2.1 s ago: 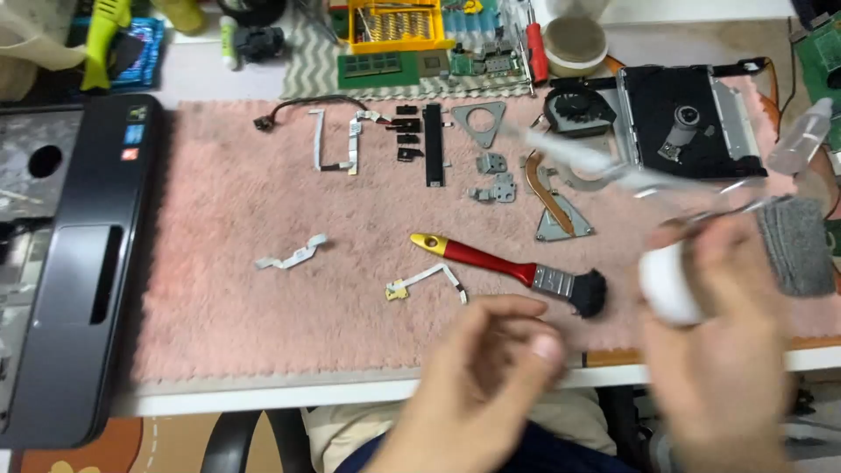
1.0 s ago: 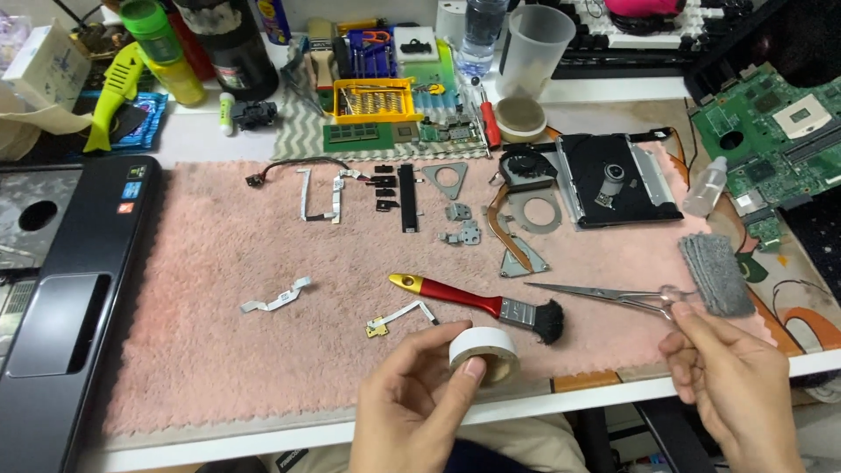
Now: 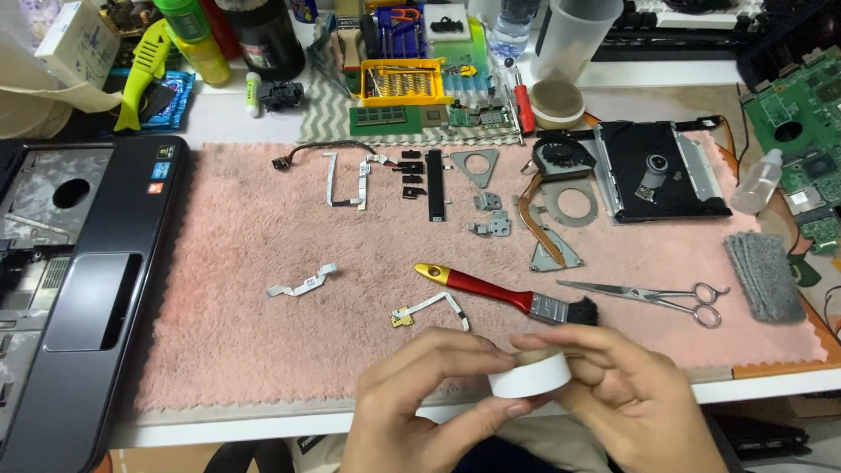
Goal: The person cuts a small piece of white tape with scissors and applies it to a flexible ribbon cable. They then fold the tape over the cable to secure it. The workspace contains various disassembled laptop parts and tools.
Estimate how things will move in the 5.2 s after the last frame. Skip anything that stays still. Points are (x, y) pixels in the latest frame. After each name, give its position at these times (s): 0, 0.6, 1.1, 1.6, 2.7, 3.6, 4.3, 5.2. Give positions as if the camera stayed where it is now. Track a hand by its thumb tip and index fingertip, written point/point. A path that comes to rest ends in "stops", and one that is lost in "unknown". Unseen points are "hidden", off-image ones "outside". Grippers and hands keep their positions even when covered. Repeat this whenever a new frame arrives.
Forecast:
roll of white tape: (530, 372) (497, 377) (494, 377) (484, 375) (472, 374) (474, 368) (478, 375) (483, 372)
left hand: (526, 405)/(511, 365) (512, 400)/(504, 367) (507, 401)/(499, 375) (507, 394)/(496, 383) (480, 383)/(497, 367) (487, 380)/(501, 364) (490, 383)/(502, 364) (489, 388)/(496, 365)
right hand: (549, 387)/(535, 336) (534, 389)/(522, 352) (533, 417)/(531, 357) (513, 395)/(501, 356) (512, 391)/(498, 352) (517, 394)/(498, 348) (516, 389)/(500, 354) (528, 386)/(515, 348)

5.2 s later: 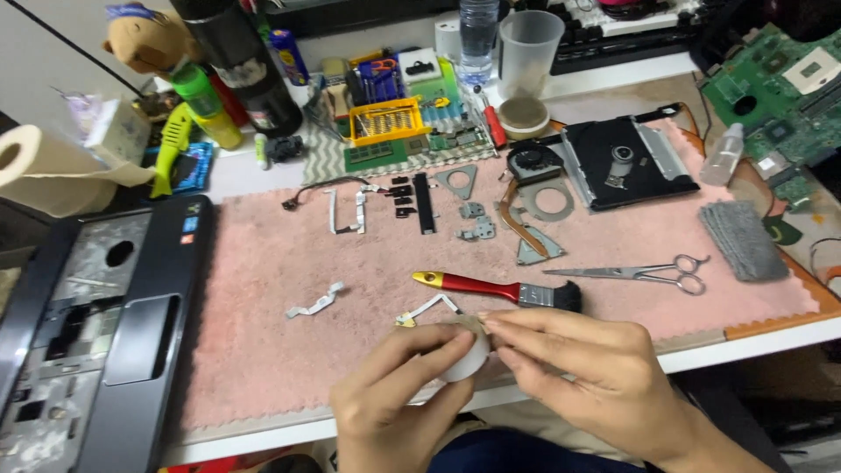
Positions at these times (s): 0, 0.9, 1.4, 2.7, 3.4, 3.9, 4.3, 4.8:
roll of white tape: (464, 348) (468, 361) (477, 362) (467, 362) (455, 357) (462, 355) (454, 350) (466, 358)
left hand: (472, 363)/(470, 339) (484, 372)/(482, 352) (497, 375)/(491, 357) (482, 369)/(474, 356) (469, 361)/(463, 349) (480, 359)/(470, 352) (466, 353)/(458, 348) (485, 361)/(475, 352)
right hand: (506, 357)/(488, 324) (502, 373)/(504, 361) (512, 354)/(514, 363) (493, 353)/(494, 350) (488, 356)/(476, 338) (489, 345)/(494, 348) (500, 335)/(485, 325) (491, 346)/(496, 343)

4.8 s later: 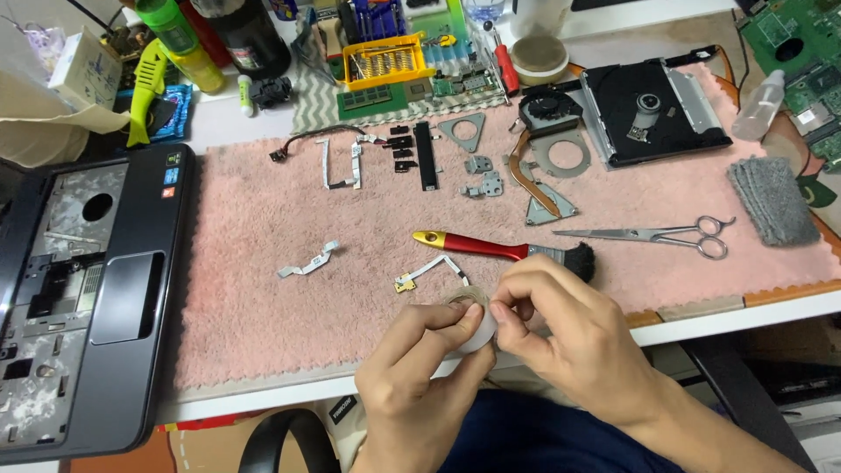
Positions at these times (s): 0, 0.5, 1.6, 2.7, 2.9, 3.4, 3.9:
roll of white tape: (468, 323) (470, 320) (467, 332) (454, 301) (468, 294) (519, 296) (528, 311)
silver scissors: (648, 235) (648, 235) (648, 235) (644, 232) (645, 233) (682, 239) (699, 278)
left hand: (487, 326)/(477, 317) (485, 329)/(473, 312) (480, 351)/(474, 323) (469, 309)/(443, 282) (458, 309)/(447, 255) (532, 311)/(527, 263) (540, 328)/(531, 291)
right hand: (495, 310)/(500, 308) (500, 299)/(489, 302) (515, 316)/(505, 330) (694, 252)/(676, 221) (684, 257)/(675, 232) (709, 265)/(713, 263) (751, 347)/(672, 272)

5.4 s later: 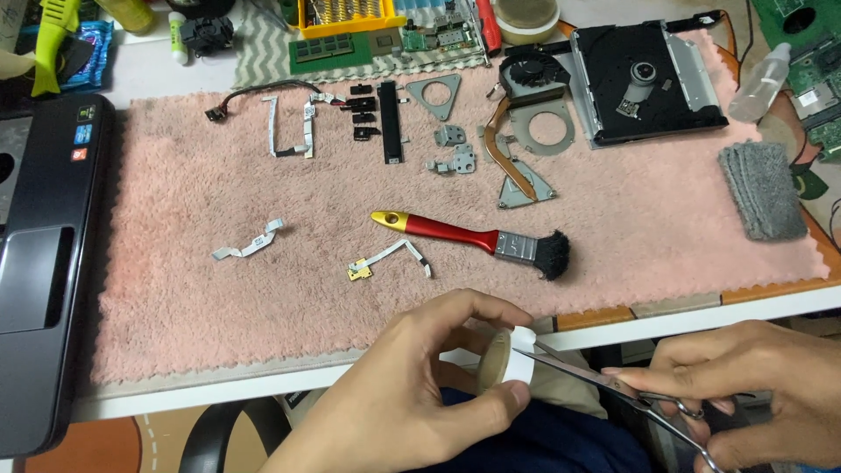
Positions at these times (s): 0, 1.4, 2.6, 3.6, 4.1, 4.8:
roll of white tape: (506, 363) (505, 357) (280, 262) (245, 268) stops
silver scissors: (615, 386) (619, 378) (589, 269) (516, 253) (561, 191) (632, 188)
small piece of white tape: hidden hidden (517, 228) (424, 295) (407, 261) (337, 242)
left hand: (526, 391)/(534, 333) (521, 379)/(533, 335) (318, 290)/(296, 220) (412, 303)/(415, 302) (408, 283)/(411, 272) (352, 278)/(342, 247)
right hand: (699, 461)/(605, 366) (682, 431)/(607, 358) (652, 327)/(600, 255) (600, 286)/(563, 217) (620, 237)/(597, 182) (651, 248)/(652, 199)

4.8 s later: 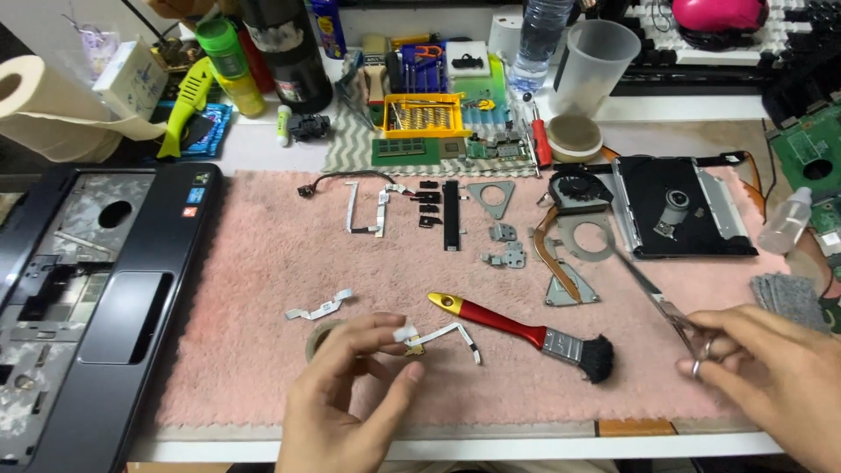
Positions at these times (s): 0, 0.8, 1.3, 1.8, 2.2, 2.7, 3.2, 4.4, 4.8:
silver scissors: (668, 310) (620, 330) (575, 350) (544, 347) (551, 343) (544, 345) hidden (484, 452) (479, 456)
small piece of white tape: (405, 334) (450, 323) (486, 385) (495, 398) (493, 396) (490, 408) (439, 357) (457, 371) (468, 376)
left hand: (415, 369)/(408, 339) (443, 345)/(458, 324) (473, 388)/(486, 390) (479, 406)/(492, 401) (474, 401)/(475, 383) (472, 411)/(474, 409) (415, 367)/(436, 367) (439, 380)/(458, 371) (449, 385)/(466, 375)

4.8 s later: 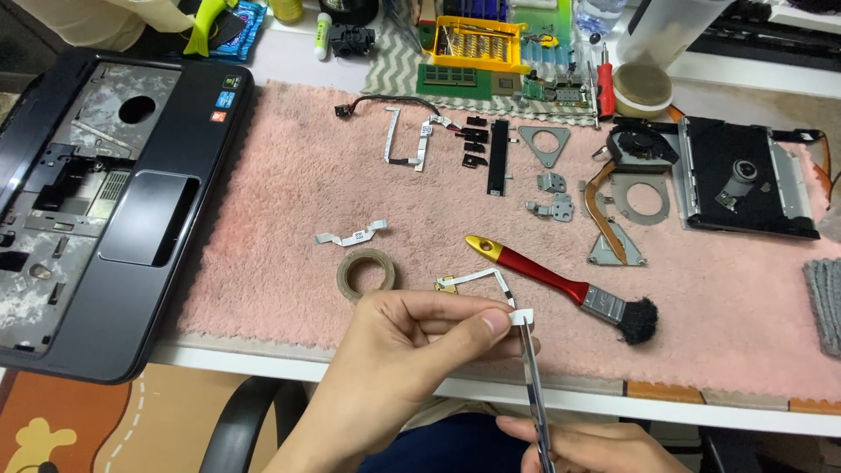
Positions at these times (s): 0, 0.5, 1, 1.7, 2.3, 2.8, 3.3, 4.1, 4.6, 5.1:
silver scissors: (536, 394) (534, 395) (533, 395) (525, 395) (754, 284) (757, 258) stops
white ribbon cable with small yellow board: (476, 276) (476, 276) (476, 276) (476, 276) (476, 276) (476, 276) (476, 276) (482, 289) (502, 313) (501, 308)
small piece of white tape: (520, 317) (522, 316) (522, 317) (514, 300) (493, 290) (523, 296) (524, 323) (555, 307) (533, 297) (560, 293)
left hand: (501, 323)/(515, 316) (504, 319)/(522, 322) (503, 318)/(523, 326) (492, 309)/(473, 273) (485, 314)/(446, 235) (505, 313)/(468, 230) (503, 312)/(489, 245) (489, 293)/(485, 201) (516, 313)/(494, 209) (509, 310)/(460, 222)
right hand: (550, 462)/(502, 431) (544, 439)/(502, 428) (541, 445)/(503, 431) outside/(505, 449) (826, 337)/(750, 291) (751, 333)/(692, 271) (533, 325)/(533, 331) (547, 314)/(557, 310) (527, 321)/(537, 296) (531, 323)/(559, 298)

